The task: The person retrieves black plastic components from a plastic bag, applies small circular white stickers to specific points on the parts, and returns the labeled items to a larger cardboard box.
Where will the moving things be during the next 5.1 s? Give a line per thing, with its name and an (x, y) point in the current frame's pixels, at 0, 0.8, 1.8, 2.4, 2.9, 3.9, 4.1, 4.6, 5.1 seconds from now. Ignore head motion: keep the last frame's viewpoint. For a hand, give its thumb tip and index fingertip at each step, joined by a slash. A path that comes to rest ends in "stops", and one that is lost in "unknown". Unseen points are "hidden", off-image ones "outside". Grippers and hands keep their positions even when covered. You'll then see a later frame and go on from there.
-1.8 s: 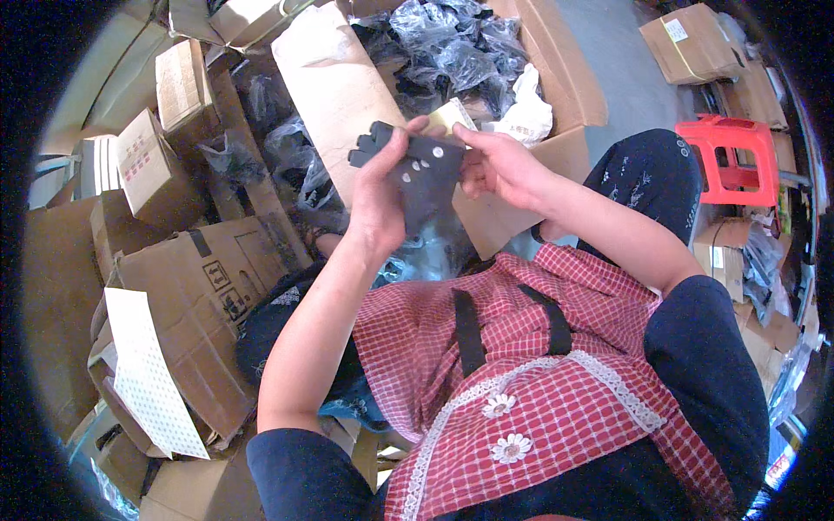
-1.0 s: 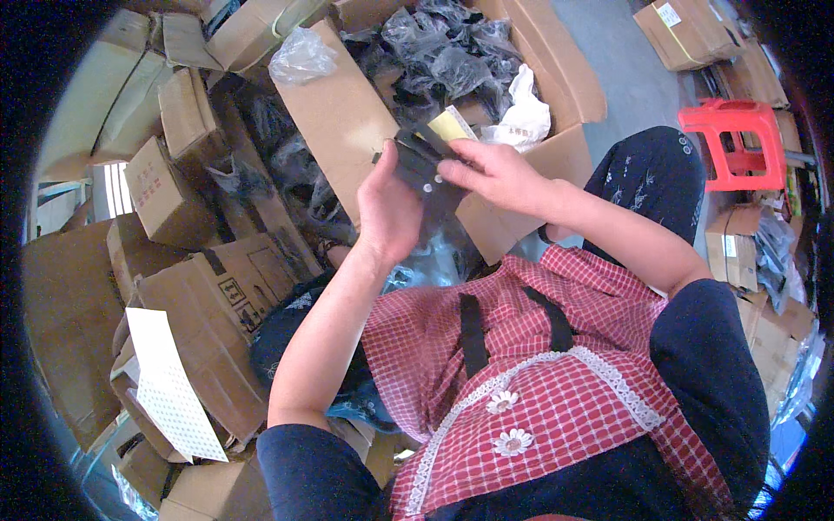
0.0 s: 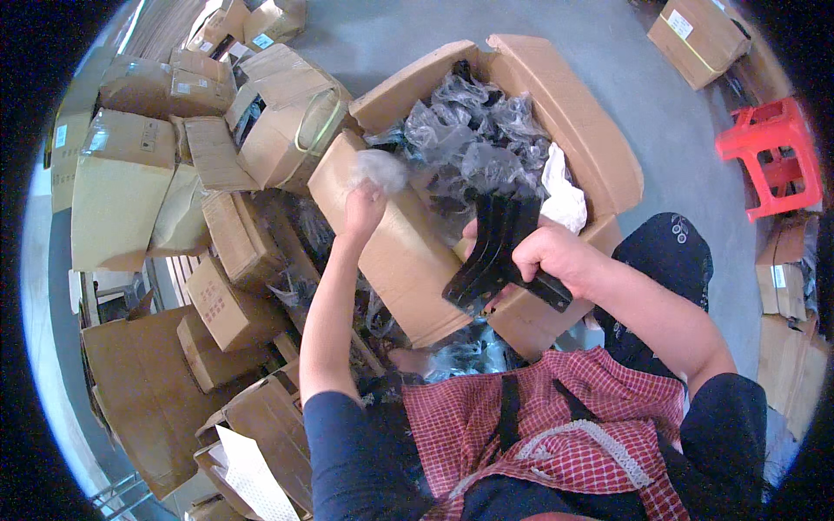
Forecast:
stack of black plastic parts: (500, 245) (509, 304) (561, 172) (536, 208) (506, 245) (472, 254) (477, 263) (476, 262) (485, 261)
clear plastic bag: (379, 171) (406, 299) (179, 331) (429, 213) (464, 301) (470, 301) (482, 302) (476, 302) (481, 295)
left hand: (379, 191)/(379, 183) (344, 283)/(357, 254) (290, 295)/(272, 292) (391, 252)/(388, 256) (446, 225)/(435, 226) (451, 242)/(445, 234) (457, 254)/(451, 244) (446, 270)/(438, 263) (458, 293)/(446, 280)
right hand: (526, 272)/(473, 235) (548, 323)/(474, 305) (563, 198)/(546, 174) (543, 229)/(513, 188) (519, 258)/(500, 208) (492, 252)/(461, 233) (505, 259)/(476, 245) (506, 248)/(481, 218) (515, 247)/(493, 207)

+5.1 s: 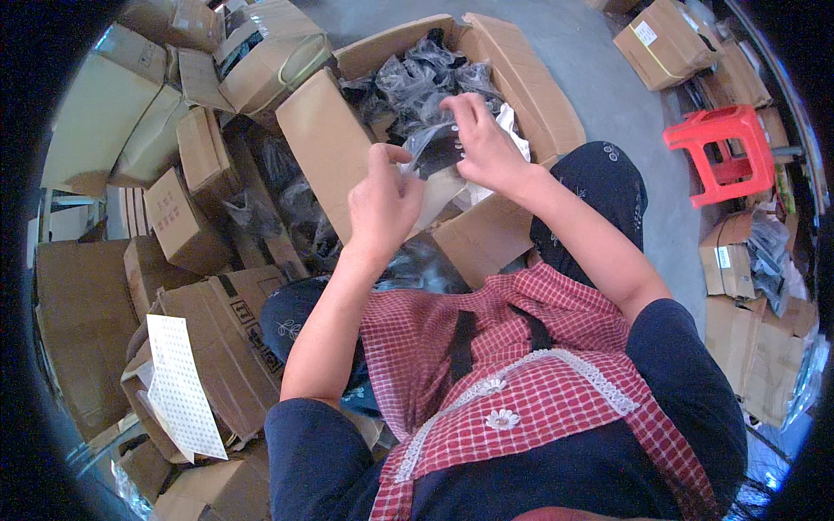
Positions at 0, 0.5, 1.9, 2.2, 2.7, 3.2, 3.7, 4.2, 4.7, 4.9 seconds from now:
stack of black plastic parts: (438, 151) (437, 182) (392, 180) (405, 208) (416, 239) (415, 261) hidden hidden hidden hidden
clear plastic bag: (433, 169) (447, 221) (385, 202) (404, 219) (418, 248) (414, 269) hidden hidden hidden hidden
left hand: (411, 177)/(401, 161) (432, 176)/(432, 172) (349, 188)/(355, 189) (363, 209)/(369, 204) (395, 226)/(396, 220) (394, 252)/(399, 250) (369, 253)/(373, 251) (361, 240)/(362, 234) (355, 238)/(350, 234) (417, 298)/(413, 295)
right hand: (465, 149)/(448, 107) (448, 187)/(429, 145) (450, 190)/(414, 174) (443, 195)/(436, 191) (426, 220)/(409, 213) (420, 247)/(410, 244) (437, 332)/(434, 329) (434, 311)/(424, 306) (434, 266)/(435, 264) (440, 258)/(442, 259)

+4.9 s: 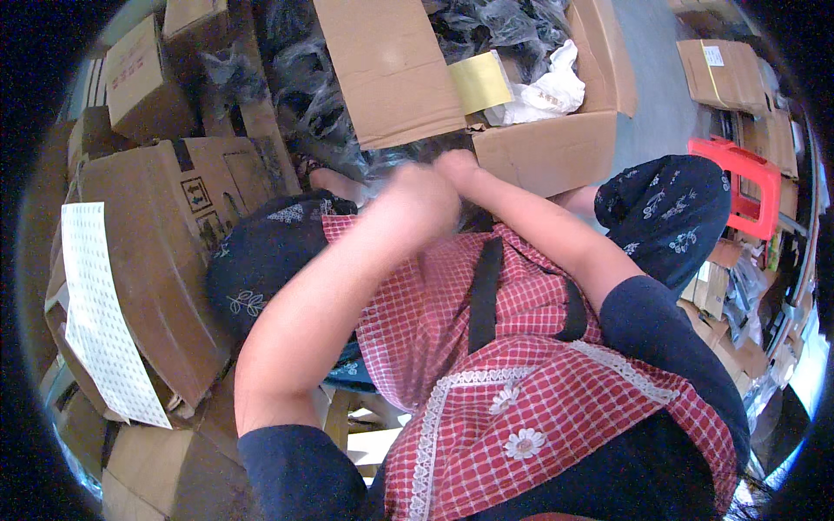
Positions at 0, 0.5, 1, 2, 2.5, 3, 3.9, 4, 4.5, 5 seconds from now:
yellow-backed sticker sheet: (480, 82) (480, 82) (479, 82) (537, 140) (520, 94) (527, 132) (531, 120) (538, 120) (476, 150) (477, 137)
left hand: (431, 217)/(423, 212) (460, 248)/(453, 244) (442, 145)/(444, 104) (436, 52)/(454, 41) (468, 80)/(460, 58) (474, 90)/(465, 85) (455, 69)/(458, 76) (455, 66)/(457, 73) (443, 98)/(435, 105) (445, 126)/(443, 120)
right hand: (444, 174)/(445, 175) (447, 177)/(440, 174) (497, 87)/(506, 81) (547, 64)/(522, 44) (538, 100)/(506, 49) (501, 83)/(491, 76) (525, 60)/(508, 67) (528, 58)/(510, 68) (484, 109)/(485, 119) (483, 57)/(479, 51)

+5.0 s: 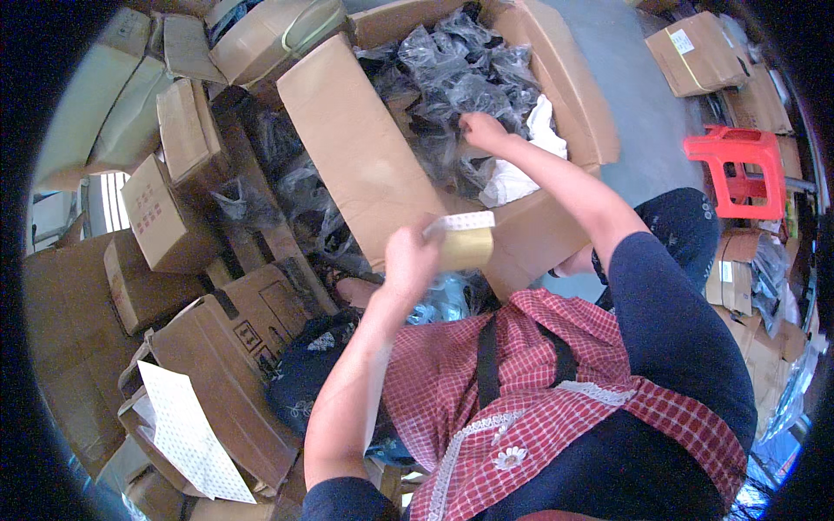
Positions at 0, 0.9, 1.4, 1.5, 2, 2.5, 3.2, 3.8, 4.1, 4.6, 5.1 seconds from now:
yellow-backed sticker sheet: (463, 242) (472, 249) (461, 235) (464, 228) (490, 237) stops
clear plastic bag: hidden (456, 172) (445, 153) (448, 131) (492, 142) (473, 138) (483, 101) (453, 102) (472, 100) (433, 82) (377, 62)
stack of black plastic parts: hidden hidden hidden (448, 135) (492, 140) (497, 154) (524, 114) (526, 134) (523, 142) (498, 151) (525, 189)
left hand: (438, 232)/(436, 223) (457, 232)/(457, 228) (444, 208)/(446, 199) (444, 200)/(445, 190) (489, 149)/(474, 127) (461, 135)/(483, 140) (491, 143)/(472, 144) (484, 151)/(482, 152) (434, 108)/(436, 81) (366, 62)/(365, 54) (301, 48)/(294, 31)
right hand: (466, 134)/(462, 129) (449, 150)/(447, 147) (464, 140)/(458, 137) (475, 124)/(467, 118) (529, 139)/(518, 133) (486, 141)/(483, 126) (520, 91)/(516, 87) (521, 104)/(504, 103) (527, 119)/(500, 102) (511, 125)/(498, 110) (523, 155)/(507, 96)

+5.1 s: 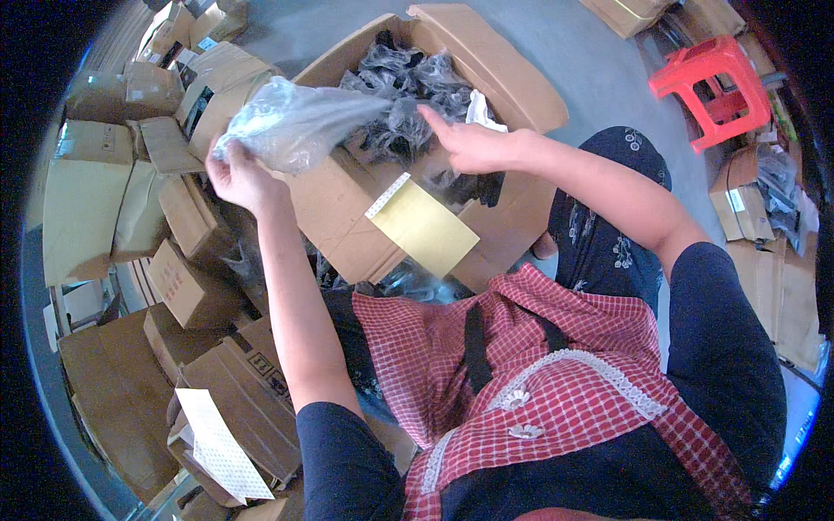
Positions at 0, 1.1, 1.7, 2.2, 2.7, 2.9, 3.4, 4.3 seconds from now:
yellow-backed sticker sheet: (422, 225) (422, 225) (422, 225) (422, 225) (422, 225) (422, 225) (422, 225) (322, 182)
clear plastic bag: (302, 124) (399, 167) stops
stack of black plastic parts: (472, 182) (430, 112) (384, 176) (387, 162) (377, 174) (371, 176) (331, 192) (355, 224)
left hand: (242, 134)/(232, 124) (356, 169)/(341, 159) (354, 144)/(375, 140) (338, 143)/(373, 138) (353, 153)/(385, 137) (355, 155)/(379, 143) (315, 173)/(333, 171) (397, 227)/(406, 222)
right hand: (458, 152)/(427, 106) (442, 88)/(425, 53) (392, 173)/(381, 185) (392, 152)/(384, 145) (398, 138)/(378, 150) (389, 132)/(387, 149) (399, 148)/(402, 149) (354, 195)/(343, 180)

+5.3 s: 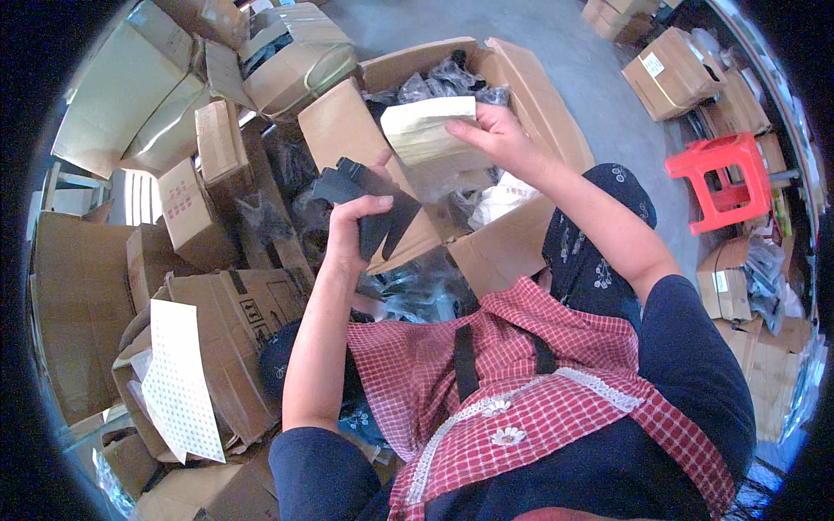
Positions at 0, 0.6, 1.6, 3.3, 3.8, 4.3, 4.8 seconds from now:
yellow-backed sticker sheet: (430, 133) (401, 136) (446, 188) (430, 209) (449, 230) (443, 234) (445, 239)
stack of black plastic parts: (371, 204) (375, 210) (374, 211) (382, 207) (385, 216) stops
left hand: (385, 202)/(389, 163) (403, 218)/(397, 176) (409, 229)/(397, 195) (411, 222)/(399, 200) (403, 211)/(401, 194) (391, 179)/(403, 183) (383, 176)/(405, 176)
right hand: (449, 128)/(436, 118) (446, 95)/(428, 106) (440, 152)/(419, 145) (413, 187)/(415, 173) (418, 183)/(413, 172) (422, 212)/(422, 202) (407, 213)/(392, 193)

